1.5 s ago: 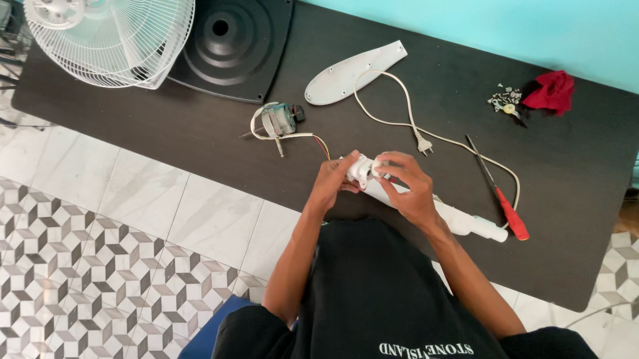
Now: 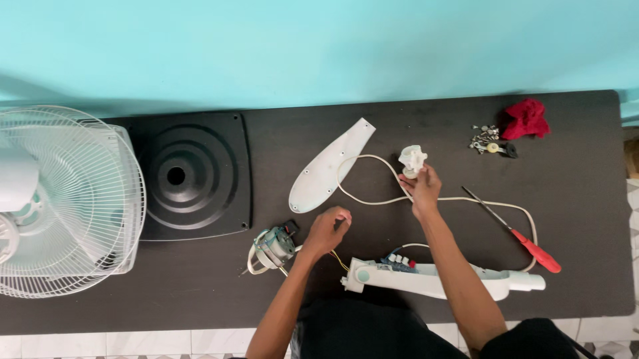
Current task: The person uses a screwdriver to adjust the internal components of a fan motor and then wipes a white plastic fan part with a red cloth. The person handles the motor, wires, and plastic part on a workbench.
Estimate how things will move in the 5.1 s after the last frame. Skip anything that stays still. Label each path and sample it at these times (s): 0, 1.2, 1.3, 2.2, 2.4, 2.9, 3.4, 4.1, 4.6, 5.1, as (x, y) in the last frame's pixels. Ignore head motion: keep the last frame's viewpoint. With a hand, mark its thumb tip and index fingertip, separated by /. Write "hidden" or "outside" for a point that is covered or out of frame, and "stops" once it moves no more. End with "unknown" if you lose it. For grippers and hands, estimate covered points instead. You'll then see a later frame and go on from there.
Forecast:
small white plastic gearbox: (412, 160) (468, 113) (456, 111) stops
gray metal fan motor: (274, 246) (274, 246) (274, 246) (274, 246) (255, 222) (254, 204) (265, 233) (296, 261) (292, 248) (303, 248)
long white fan neck housing with switches: (439, 280) (460, 267) (456, 266) (435, 269) (429, 264) (423, 264) (427, 271) (436, 268) stops
left hand: (349, 221)/(349, 217) (415, 240)/(409, 233) (413, 238)/(406, 232) (295, 230)/(269, 218) (284, 219)/(255, 200) (273, 211)/(259, 188) (288, 234)/(259, 206) (323, 255)/(283, 232) (301, 234)/(283, 228) (310, 232)/(293, 231)
right hand: (423, 167)/(418, 162) (462, 125)/(470, 111) (452, 140)/(455, 126) (351, 257)/(343, 240) (349, 247)/(344, 231) (345, 246)/(341, 232) (337, 251)/(333, 238) (330, 261)/(326, 237) (320, 274)/(314, 257) (330, 254)/(329, 251)

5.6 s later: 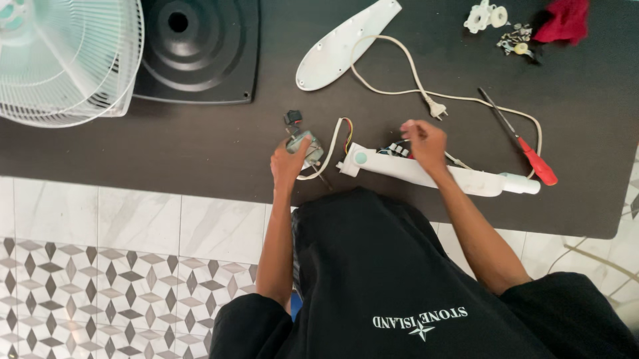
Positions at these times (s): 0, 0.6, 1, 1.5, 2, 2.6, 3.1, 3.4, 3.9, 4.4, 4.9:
gray metal fan motor: (305, 149) (305, 151) (305, 153) (290, 130) (299, 128) (312, 150) (321, 156) (317, 148) (307, 141) (304, 145) (309, 138)
red-handled screwdriver: (522, 143) (522, 143) (514, 145) (428, 157) (339, 171) (343, 190) (376, 203) (398, 192) (404, 178) (374, 183) (378, 181)
left hand: (309, 137)/(291, 139) (305, 141)/(291, 142) (313, 141)/(290, 150) (304, 124)/(280, 121) (320, 137)/(288, 112) (322, 159)/(331, 142) (337, 173)/(325, 138) (336, 158)/(304, 138) (317, 149)/(299, 121) (302, 156)/(297, 131) (319, 145)/(302, 126)
right hand: (410, 123)/(405, 127) (514, 170)/(539, 151) (520, 163)/(528, 153) (437, 170)/(443, 161) (375, 177)/(372, 168) (386, 204)/(389, 182) (407, 213)/(406, 193) (417, 198)/(413, 180) (416, 180)/(409, 163) (401, 187)/(396, 171) (399, 188)/(395, 172)

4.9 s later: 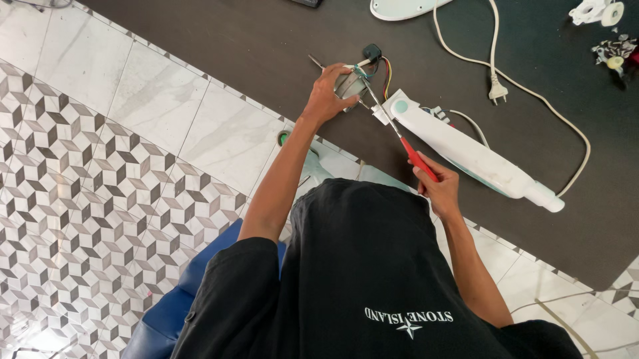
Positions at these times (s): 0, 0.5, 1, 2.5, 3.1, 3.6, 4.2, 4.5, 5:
gray metal fan motor: (349, 86) (346, 81) (346, 83) (341, 90) (339, 89) (338, 96) (335, 93) (327, 97) (322, 109)
red-handled screwdriver: (405, 143) (406, 139) (406, 139) (399, 148) (397, 152) (396, 161) (395, 157) (381, 161) (375, 176)
left hand: (356, 98)/(347, 72) (350, 99)/(345, 69) (349, 98)/(342, 70) (343, 111)/(340, 73) (339, 113)/(342, 73) (338, 121)/(341, 79) (335, 116)/(337, 75) (329, 120)/(331, 83) (325, 127)/(327, 90)
right hand: (416, 170)/(418, 153) (419, 163)/(420, 147) (419, 162)/(424, 147) (408, 174)/(413, 182) (406, 178)/(411, 185) (403, 181)/(406, 182) (404, 174)/(411, 171) (393, 194)/(391, 193) (382, 199)/(391, 200)

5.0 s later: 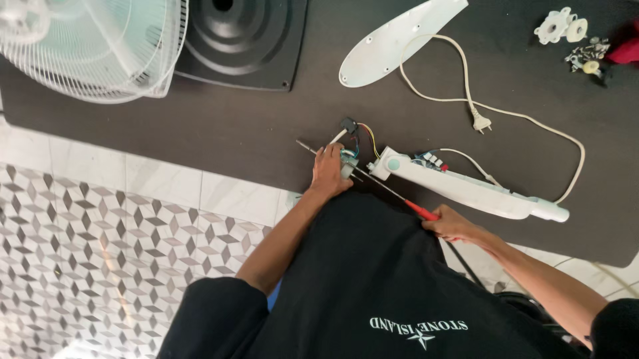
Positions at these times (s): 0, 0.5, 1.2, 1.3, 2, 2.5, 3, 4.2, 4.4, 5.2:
gray metal fan motor: (342, 165) (345, 171) (343, 166) (344, 166) (344, 168) (350, 171) (351, 154) (353, 148) stops
red-handled screwdriver: (410, 204) (417, 202) (406, 214) (409, 211) (411, 217) (426, 215) (418, 213) (418, 203) stops
left hand: (350, 180)/(342, 145) (354, 183)/(344, 149) (348, 185)/(347, 156) (349, 186)/(347, 155) (355, 190)/(347, 145) (340, 185)/(342, 159) (347, 179)/(334, 146) (351, 171)/(337, 140) stops
right hand: (424, 226)/(433, 224) (436, 209)/(444, 204) (414, 243)/(423, 247) (421, 233)/(428, 235) (433, 244)/(424, 236) (448, 231)/(436, 239) (440, 228)/(436, 235) (437, 217)/(434, 223) (437, 218)/(435, 224) (435, 224)/(440, 213)

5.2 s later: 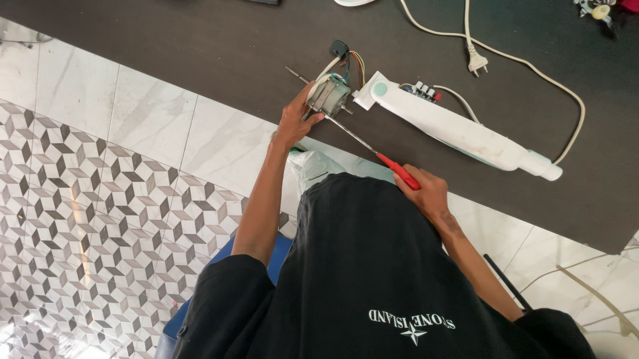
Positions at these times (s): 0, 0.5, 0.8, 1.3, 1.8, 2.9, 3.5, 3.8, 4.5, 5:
gray metal fan motor: (329, 95) (336, 97) (343, 94) (333, 93) (336, 88) (332, 87) (330, 88) (329, 90) (332, 95) (330, 96)
red-handled screwdriver: (382, 158) (386, 162) (404, 155) (396, 152) (394, 147) (391, 146) (391, 149) (391, 147) (385, 164) (385, 166)
left hand: (324, 119)/(313, 82) (335, 126)/(324, 81) (346, 124)/(330, 81) (323, 114)/(310, 98) (318, 104)/(317, 97) (315, 101)/(313, 96) (315, 102)/(313, 94) (313, 101)/(312, 90) (311, 103)/(315, 94) (311, 103)/(313, 95)
right hand: (396, 176)/(403, 166) (397, 185)/(399, 188) (418, 177)/(431, 174) (437, 164)/(423, 171) (433, 167)/(425, 161) (437, 161)/(419, 161) (422, 169)/(413, 160) (429, 158)/(415, 157) (418, 177)/(406, 181) (421, 182)/(406, 187)

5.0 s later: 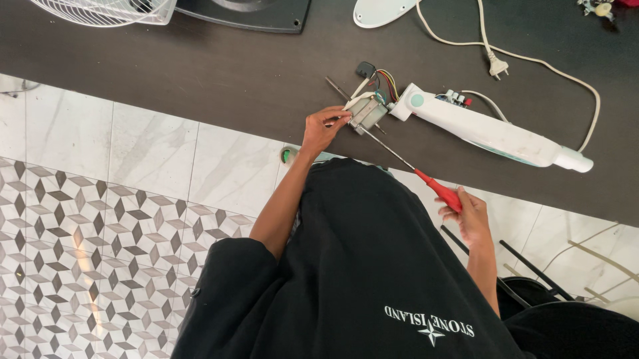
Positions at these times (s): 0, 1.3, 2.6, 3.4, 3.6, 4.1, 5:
red-handled screwdriver: (420, 175) (410, 175) (423, 170) (436, 164) (432, 162) (428, 149) (428, 181)
left hand: (347, 119)/(349, 111) (344, 113)/(343, 109) (345, 116)/(344, 115) (348, 116)/(345, 118) (347, 117)/(345, 120) (344, 115)/(341, 124) (349, 117)/(347, 116)
right hand: (460, 187)/(444, 193) (429, 204)/(435, 189) (435, 185)/(439, 177) (441, 178)/(449, 173) (439, 176)/(444, 170) (433, 162)/(440, 152) (369, 131)/(369, 121)

